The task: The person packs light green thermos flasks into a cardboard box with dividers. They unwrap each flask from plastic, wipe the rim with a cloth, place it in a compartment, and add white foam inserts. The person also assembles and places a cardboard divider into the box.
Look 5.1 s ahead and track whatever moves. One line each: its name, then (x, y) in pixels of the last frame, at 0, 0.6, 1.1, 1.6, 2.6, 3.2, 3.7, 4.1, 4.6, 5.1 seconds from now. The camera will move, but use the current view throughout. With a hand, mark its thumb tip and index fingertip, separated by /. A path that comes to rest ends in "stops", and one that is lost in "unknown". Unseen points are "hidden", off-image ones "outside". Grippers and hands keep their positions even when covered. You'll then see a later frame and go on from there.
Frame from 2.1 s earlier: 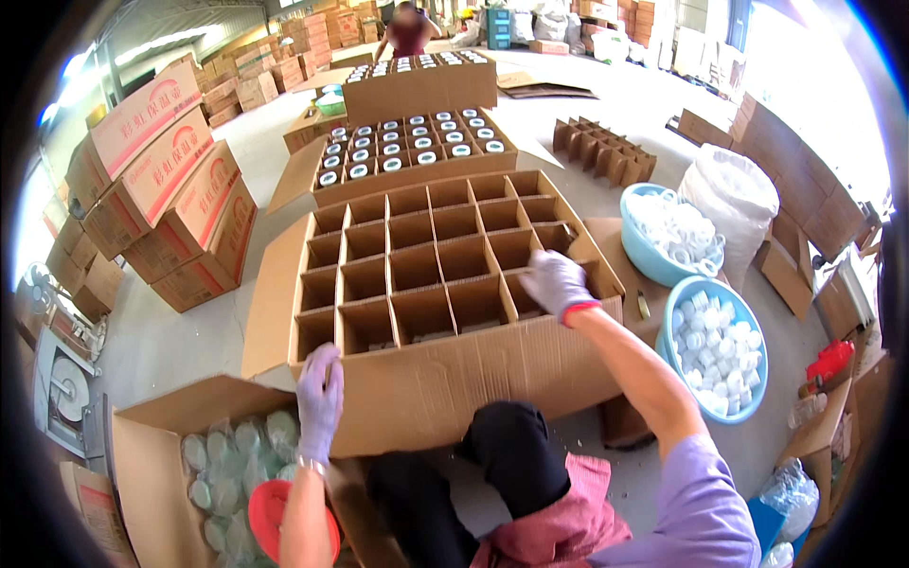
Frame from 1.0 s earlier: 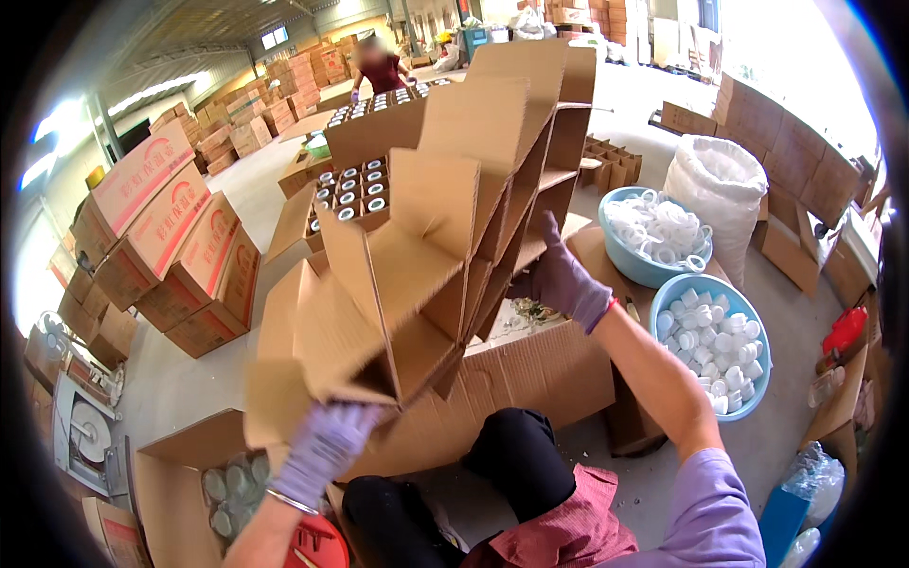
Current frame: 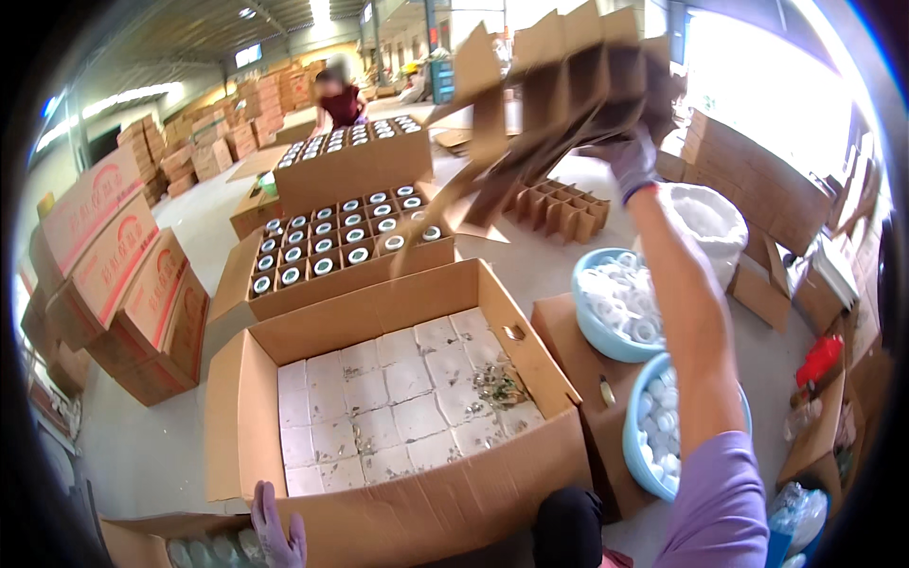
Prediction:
cardboard grid divider: (554, 102) (577, 197) stops
large brown cardboard box: (405, 412) (344, 412) (239, 329) (230, 273) outside hidden (805, 167) (778, 139) (756, 164) (761, 207)
white liner sheet: (402, 402) (402, 402) (249, 331) (234, 288) hidden hidden (800, 162) (776, 129) hidden hidden
left hand: (295, 516)/(267, 487) (224, 480)/(225, 482) (182, 461)/(177, 448) unknown
right hand: (618, 135)/(607, 133) (390, 400)/(382, 381) (169, 437)/(201, 413) (126, 487)/(153, 438) unknown

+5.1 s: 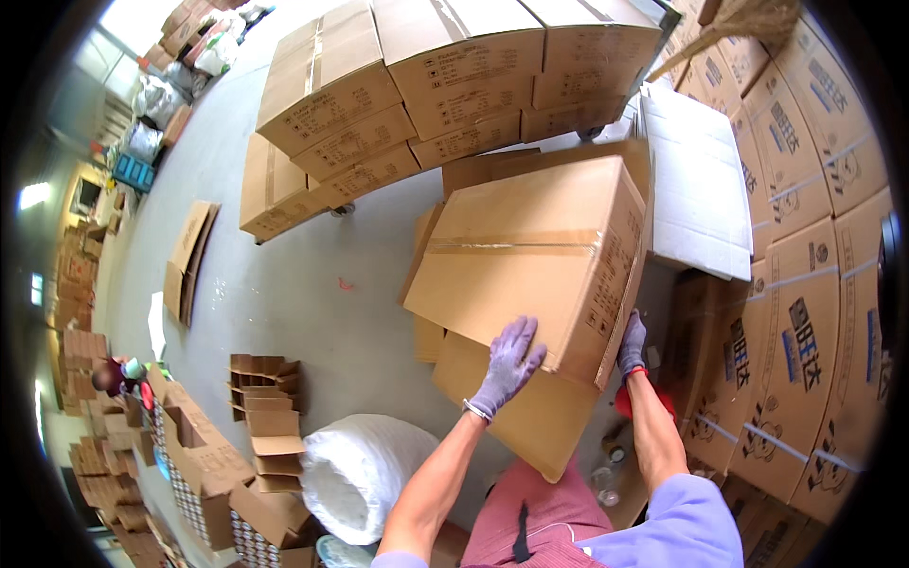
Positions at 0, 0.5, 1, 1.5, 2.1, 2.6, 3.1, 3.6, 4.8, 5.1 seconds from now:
large brown cardboard box: (525, 277) (529, 281) (528, 277) (530, 279) (528, 277) (522, 278) (530, 316) (498, 310) (475, 274) (432, 298)
strip of brown packing tape: (511, 244) (513, 247) (504, 249) (492, 252) (483, 250) (473, 252) (479, 299) (439, 309) (480, 234) (456, 256)
left hand: (542, 353)/(531, 321) (568, 351)/(538, 317) (546, 313)/(512, 282) (547, 292)/(524, 247) (545, 288)/(525, 236) (515, 296)/(502, 286) (519, 385)/(508, 367) (449, 419)/(460, 414) (399, 435)/(387, 405) (350, 470)/(334, 438)
right hand: (634, 309)/(622, 308) (637, 309)/(626, 311) (629, 313)/(618, 311) (623, 322)/(614, 317) (615, 330)/(608, 320) (599, 330)/(585, 329) (666, 326)/(645, 331) (664, 266)/(628, 257) (655, 305)/(628, 298) (623, 315)/(598, 309)

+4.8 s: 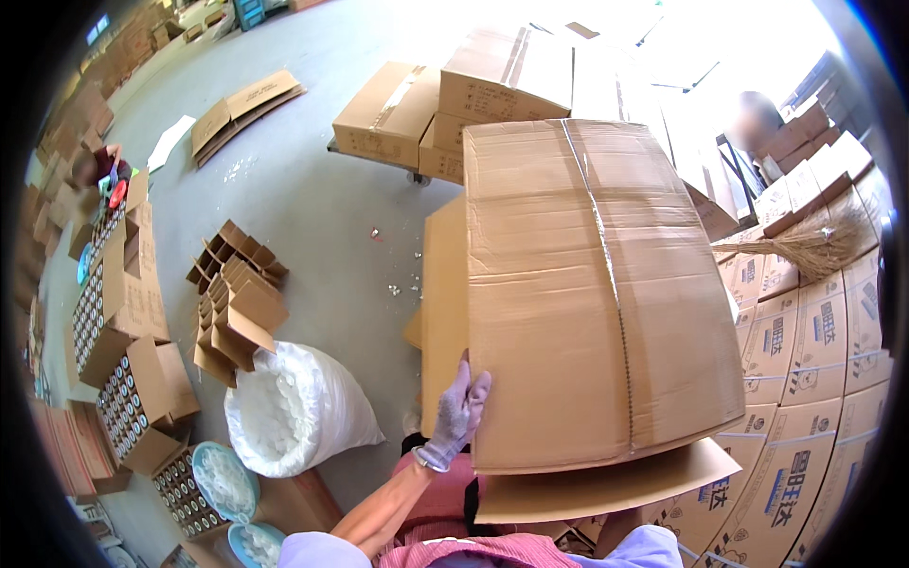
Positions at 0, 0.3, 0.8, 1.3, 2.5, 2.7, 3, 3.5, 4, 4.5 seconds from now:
large brown cardboard box: (589, 298) (561, 295) (471, 259) (408, 243) (488, 329) (513, 343) (521, 351) (534, 343) (519, 348) (511, 347)
strip of brown packing tape: (611, 277) (596, 280) (499, 224) (461, 268) (558, 339) (580, 355) (590, 360) (603, 358) (593, 353) (585, 353)
left hand: (477, 380)/(474, 352) (433, 389)/(426, 353) (378, 400)/(353, 363) (309, 348)/(300, 333) (534, 339)/(523, 364) (559, 353)/(550, 371) (568, 361)/(564, 373) (587, 352)/(578, 368) (571, 352)/(567, 367) (562, 350)/(561, 362)
right hand: (664, 381)/(645, 371) (639, 379)/(622, 370) (561, 368)/(547, 364) (560, 348)/(556, 352) (566, 311)/(562, 309) (584, 321)/(586, 320) (588, 323)/(588, 322) (615, 350)/(624, 339) (604, 344)/(609, 328) (587, 376)/(589, 373)

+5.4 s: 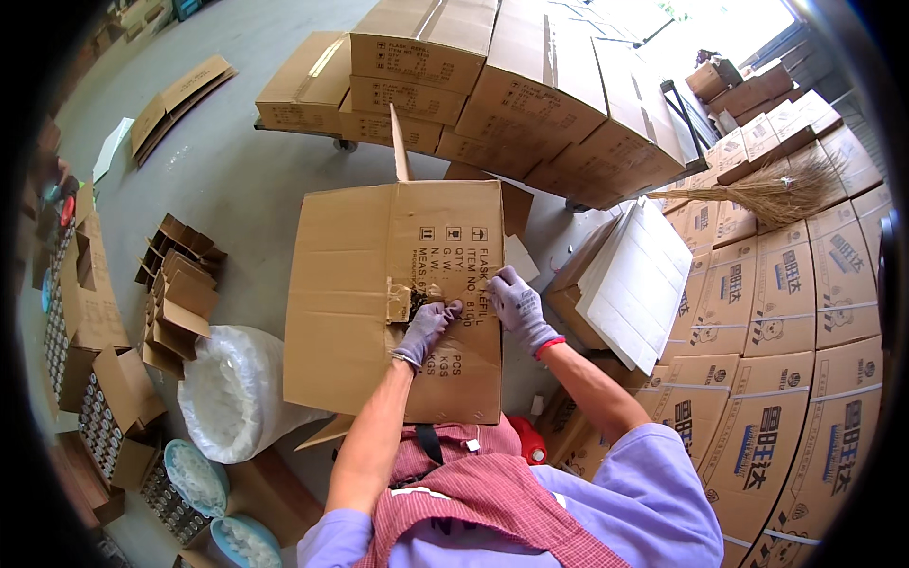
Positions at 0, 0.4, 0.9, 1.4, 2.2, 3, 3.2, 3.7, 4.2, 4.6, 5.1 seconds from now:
large brown cardboard box: (408, 301) (398, 299) (393, 291) (339, 290) (271, 248) (217, 228) (193, 254) (214, 232) (287, 243) (325, 227) (295, 269)
strip of brown packing tape: (486, 301) (494, 309) (462, 335) (482, 356) (470, 329) (500, 276) (496, 292) (433, 242) hidden hidden hidden
left hand: (457, 308)/(457, 317) (439, 306)/(439, 317) (354, 296)/(355, 307) (186, 274)/(200, 259) (83, 247)/(98, 224) unknown
right hand: (489, 294)/(490, 284) (499, 329)/(501, 327) (478, 375)/(479, 370) (542, 411)/(541, 407) (535, 391)/(539, 375) (521, 284)/(526, 280) (528, 306)/(527, 312) (364, 243)/(358, 233) (379, 404)/(376, 399) (345, 417)/(326, 409) (334, 340)/(324, 331)

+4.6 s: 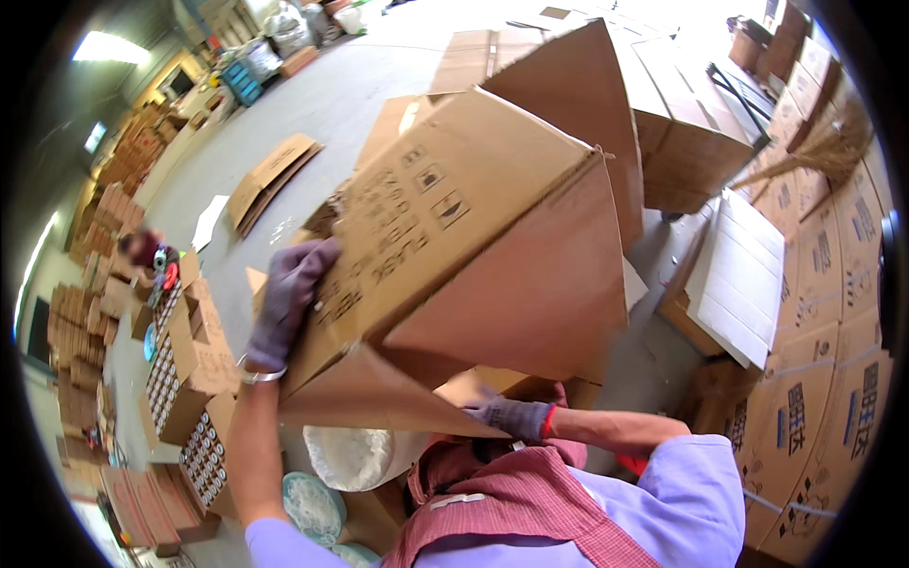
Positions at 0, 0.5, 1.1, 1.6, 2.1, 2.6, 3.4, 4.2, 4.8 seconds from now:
large brown cardboard box: (454, 256) (435, 290) (433, 309) (393, 247) (449, 258) (393, 262) (479, 325) (457, 271) (248, 221)
left hand: (326, 249)/(332, 265) (378, 263)/(385, 282) (341, 236)/(357, 242) (223, 200)/(252, 194) (254, 262)/(271, 257) (354, 252)/(361, 265) (446, 485)/(436, 420) (413, 267)/(418, 249) (165, 223)/(171, 220)
right hand: (479, 429)/(461, 424) (475, 343)/(463, 341) (496, 502)/(472, 482) (497, 322)/(480, 312) (651, 367)/(644, 362) (480, 282)/(469, 266) (608, 273)/(619, 288) (648, 152)/(634, 160) (350, 275)/(355, 259)

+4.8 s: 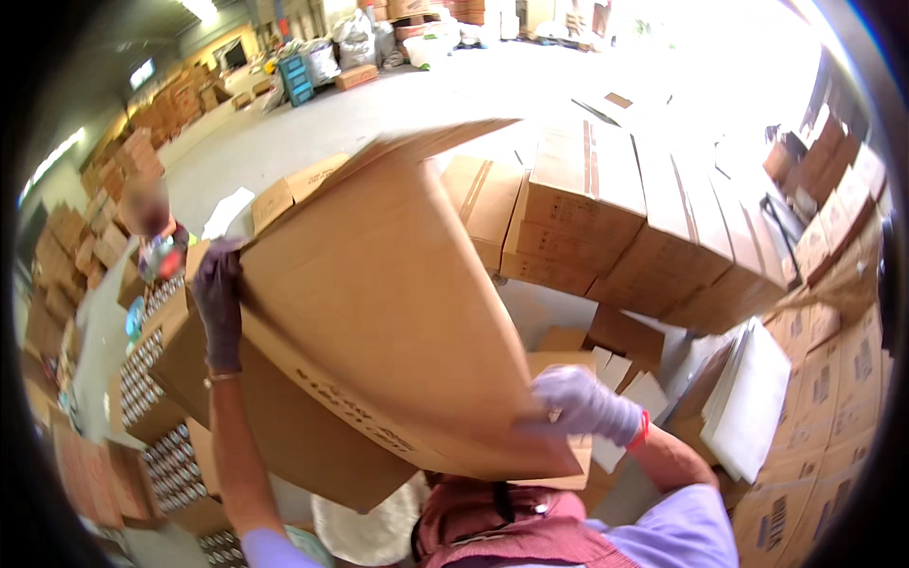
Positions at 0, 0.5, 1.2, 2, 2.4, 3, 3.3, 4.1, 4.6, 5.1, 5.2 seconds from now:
large brown cardboard box: (384, 319) (367, 309) (334, 236) (332, 229) (305, 239) (305, 296) (303, 287) (294, 281) (295, 317) (301, 274) (297, 255)
left hand: (227, 254)/(236, 250) (246, 213)/(250, 204) (294, 121)/(289, 114) (268, 229)/(277, 235) (277, 271)/(254, 252) (314, 304)/(302, 304) (289, 267)/(285, 265) (246, 323)/(234, 328) (240, 344)/(231, 353) (242, 328)/(242, 327) (244, 325)/(246, 324)
right hand: (519, 427)/(526, 410) (409, 386)/(393, 396) (393, 304)/(395, 276) (314, 264)/(299, 242) (286, 275)/(276, 270) (319, 319)/(323, 326) (320, 316)/(313, 295) (339, 274)/(336, 255) (343, 328)/(351, 307) (356, 258)/(349, 250) (341, 218)/(336, 217)

